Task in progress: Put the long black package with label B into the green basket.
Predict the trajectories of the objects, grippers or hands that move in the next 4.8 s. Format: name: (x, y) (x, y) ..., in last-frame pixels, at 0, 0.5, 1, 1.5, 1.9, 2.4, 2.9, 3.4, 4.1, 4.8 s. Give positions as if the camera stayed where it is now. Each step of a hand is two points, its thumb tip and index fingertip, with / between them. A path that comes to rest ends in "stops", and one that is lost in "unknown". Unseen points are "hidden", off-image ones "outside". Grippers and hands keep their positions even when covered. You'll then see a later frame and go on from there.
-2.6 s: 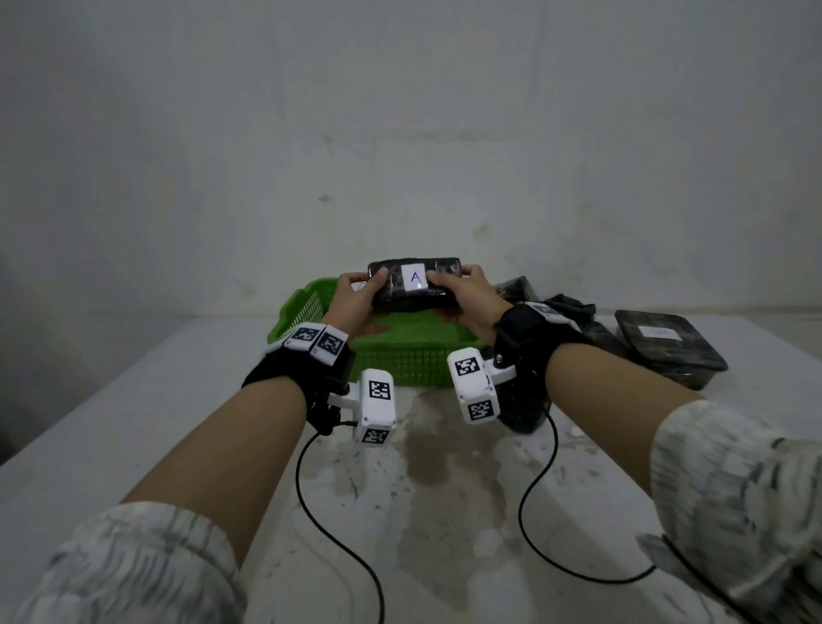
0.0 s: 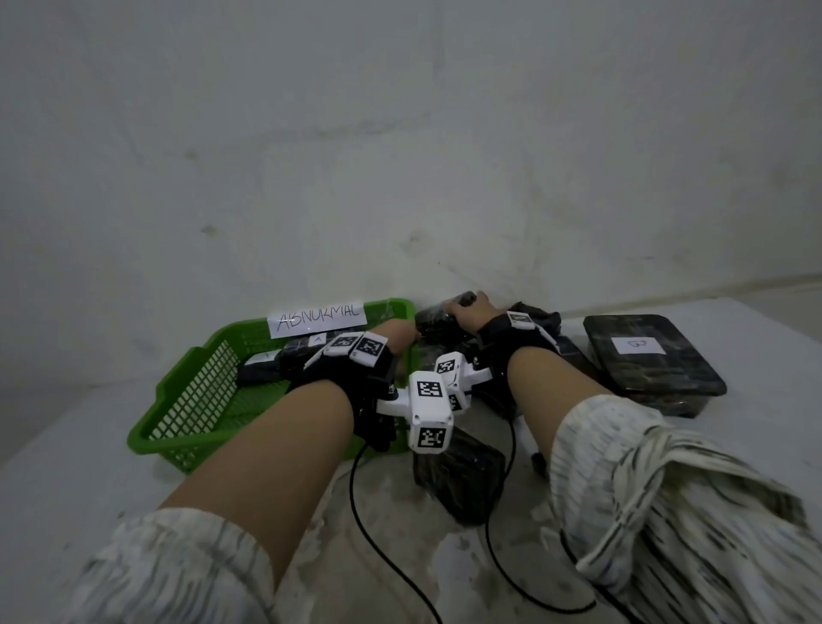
long black package with label B: (444, 316) (456, 314) (438, 320) (389, 348) (393, 332) (398, 315) (385, 322) (383, 330) (384, 346) (377, 359)
left hand: (415, 340)/(410, 339) (420, 339)/(414, 343) (398, 289)/(411, 312) (358, 342)/(341, 304) (371, 316)/(346, 312) (387, 324)/(370, 297) (376, 335)/(356, 306) (369, 328)/(356, 315) (369, 306)/(352, 309) (364, 302)/(340, 303)
right hand: (439, 301)/(472, 303) (478, 283)/(490, 289) (469, 309)/(461, 285) (423, 304)/(413, 330) (413, 326)/(407, 339) (394, 355)/(391, 346) (391, 343)/(388, 344) (384, 324)/(383, 331) (373, 351)/(383, 334) (387, 298)/(384, 332)

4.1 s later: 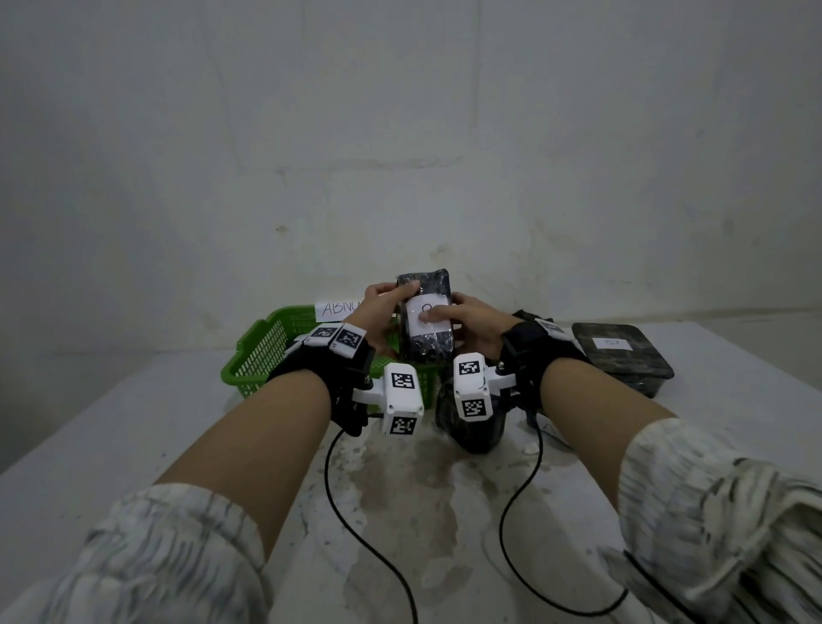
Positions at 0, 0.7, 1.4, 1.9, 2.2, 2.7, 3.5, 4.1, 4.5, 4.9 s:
long black package with label B: (425, 315) (422, 321) (421, 310) (424, 314) (420, 311) (414, 301) (411, 291) (412, 302) (415, 309) (422, 310)
left hand: (420, 283)/(401, 290) (418, 279)/(396, 282) (394, 275)/(410, 283) (405, 272)/(429, 286) (424, 273)/(413, 281) (424, 276)/(386, 276) (413, 295)/(404, 280) (416, 286)/(396, 282) (415, 277)/(401, 285) (419, 287)/(412, 281)
right hand: (420, 315)/(424, 308) (434, 277)/(428, 302) (428, 275)/(415, 303) (437, 266)/(406, 292) (424, 266)/(404, 284) (418, 274)/(405, 287) (425, 279)/(402, 291) (425, 255)/(431, 279) (430, 259)/(425, 281) (426, 275)/(421, 285)

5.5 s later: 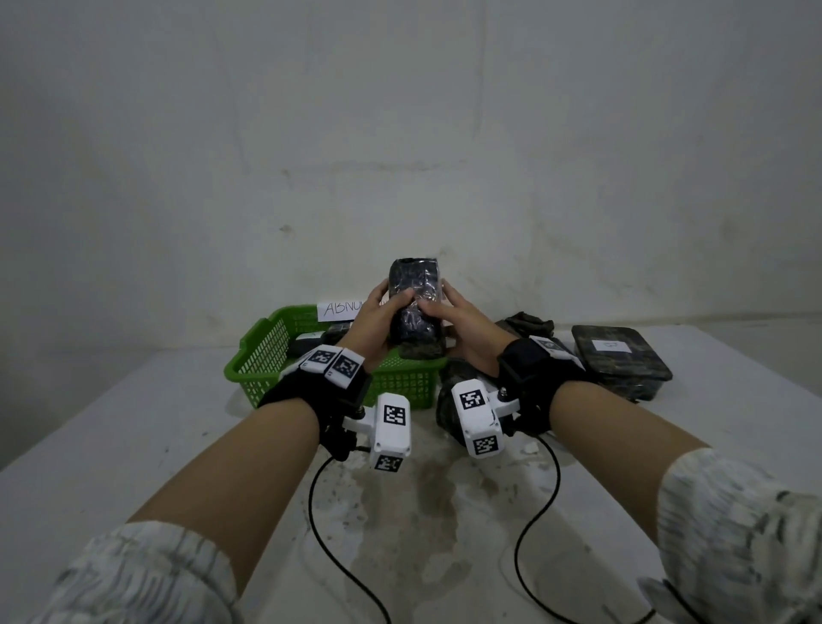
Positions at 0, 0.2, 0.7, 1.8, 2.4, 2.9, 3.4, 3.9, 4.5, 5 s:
long black package with label B: (416, 306) (422, 307) (416, 307) (418, 339) (422, 356) (420, 357) (423, 346) (418, 339) (419, 338) (422, 333)
left hand: (412, 294)/(405, 280) (416, 300)/(411, 284) (407, 305)/(397, 285) (404, 347)/(401, 321) (409, 337)/(397, 316) (405, 340)/(394, 317) (409, 352)/(402, 322) (405, 354)/(391, 318) (414, 366)/(396, 321) (407, 357)/(400, 311)
right hand: (409, 301)/(427, 281) (419, 303)/(431, 282) (421, 313)/(444, 284) (438, 304)/(430, 306) (428, 313)/(425, 315) (425, 331)/(419, 319) (421, 341)/(430, 314) (414, 366)/(433, 309) (426, 380)/(441, 309) (443, 333)/(444, 310)

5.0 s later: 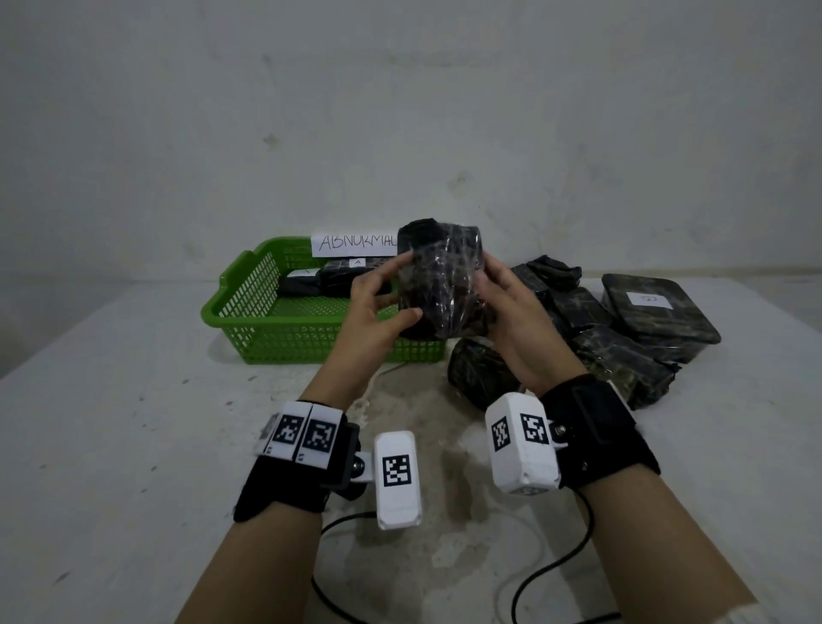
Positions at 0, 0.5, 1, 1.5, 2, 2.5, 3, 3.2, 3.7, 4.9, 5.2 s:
long black package with label B: (441, 279) (441, 296) (440, 288) (436, 282) (451, 269) (448, 267) (440, 264) (440, 265) (451, 256) (440, 257) (401, 263)
left hand: (421, 308)/(414, 250) (426, 290)/(429, 275) (421, 276)/(414, 235) (425, 256)/(416, 233) (440, 274)/(431, 235) (430, 267)/(426, 222) (431, 260)/(425, 222) (443, 267)/(422, 225) (392, 232)/(395, 230) (409, 238)/(434, 254) (398, 259)/(389, 266)
right hand: (468, 280)/(467, 251) (454, 288)/(454, 258) (470, 238)/(457, 231) (448, 249)/(458, 223) (451, 261)/(477, 218) (452, 250)/(470, 207) (445, 274)/(464, 225) (449, 266)/(464, 224) (466, 250)/(474, 230) (463, 299)/(442, 246) (425, 260)/(442, 231)

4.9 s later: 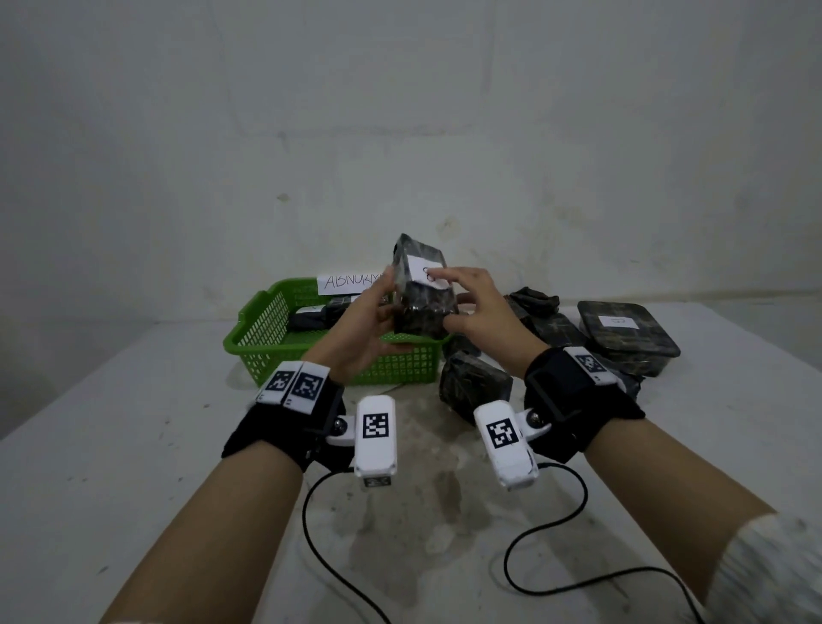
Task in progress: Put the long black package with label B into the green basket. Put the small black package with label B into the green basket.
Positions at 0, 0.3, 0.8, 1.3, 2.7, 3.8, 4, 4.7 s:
long black package with label B: (423, 286) (392, 293) (360, 359) (318, 412) (301, 397) stops
small black package with label B: (474, 386) (474, 386) (474, 386) (474, 386) (469, 365) (462, 337) stops
left hand: (398, 272)/(419, 285) (390, 290)/(384, 297) (340, 340)/(333, 318) (313, 401)/(312, 415) (442, 350)/(425, 329) (466, 342)/(444, 292) (441, 324)/(428, 296) (450, 327)/(429, 301)
right hand: (445, 321)/(426, 278) (413, 290)/(426, 266) (379, 340)/(365, 334) (336, 383)/(337, 387) (463, 352)/(464, 336) (474, 317)/(459, 323) (468, 315)/(453, 323) (459, 321)/(458, 319)

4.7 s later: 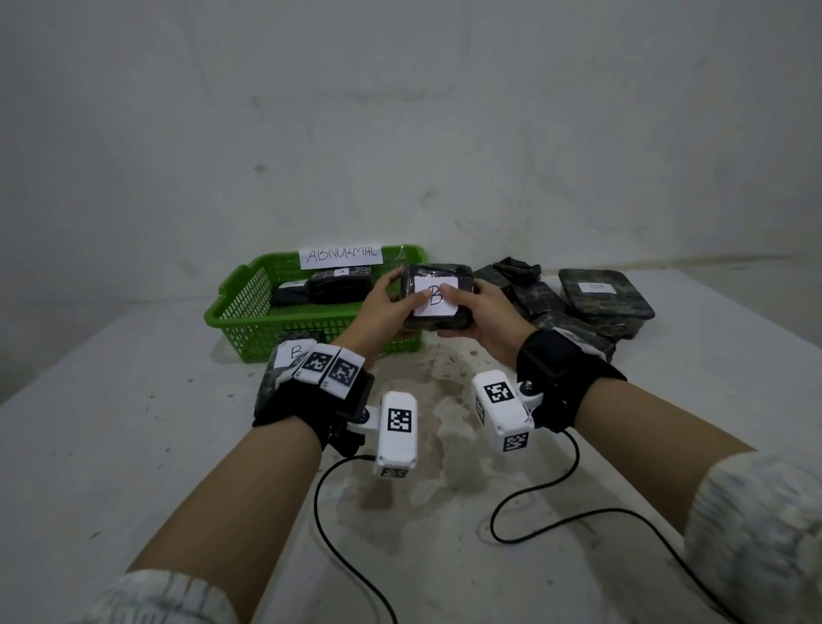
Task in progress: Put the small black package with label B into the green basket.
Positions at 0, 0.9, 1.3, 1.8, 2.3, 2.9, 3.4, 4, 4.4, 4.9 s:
small black package with label B: (438, 296) (431, 297) (425, 312) (425, 299) (415, 301) (424, 296) (423, 287) (431, 306) (421, 297) (412, 282)
left hand: (430, 292)/(410, 268) (423, 293)/(409, 275) (414, 283)/(413, 269) (400, 280)/(402, 280) (415, 284)/(423, 282) (418, 274)/(402, 260) (418, 293)/(397, 261) (411, 270)/(414, 283) (421, 277)/(408, 277) (414, 276)/(393, 262)
right hand: (440, 287)/(440, 285) (428, 292)/(433, 291) (434, 288)/(427, 292) (454, 265)/(429, 277) (442, 277)/(454, 268) (433, 284)/(429, 285) (426, 295)/(433, 280) (427, 272)/(443, 287) (421, 292)/(428, 280) (425, 317)/(419, 273)

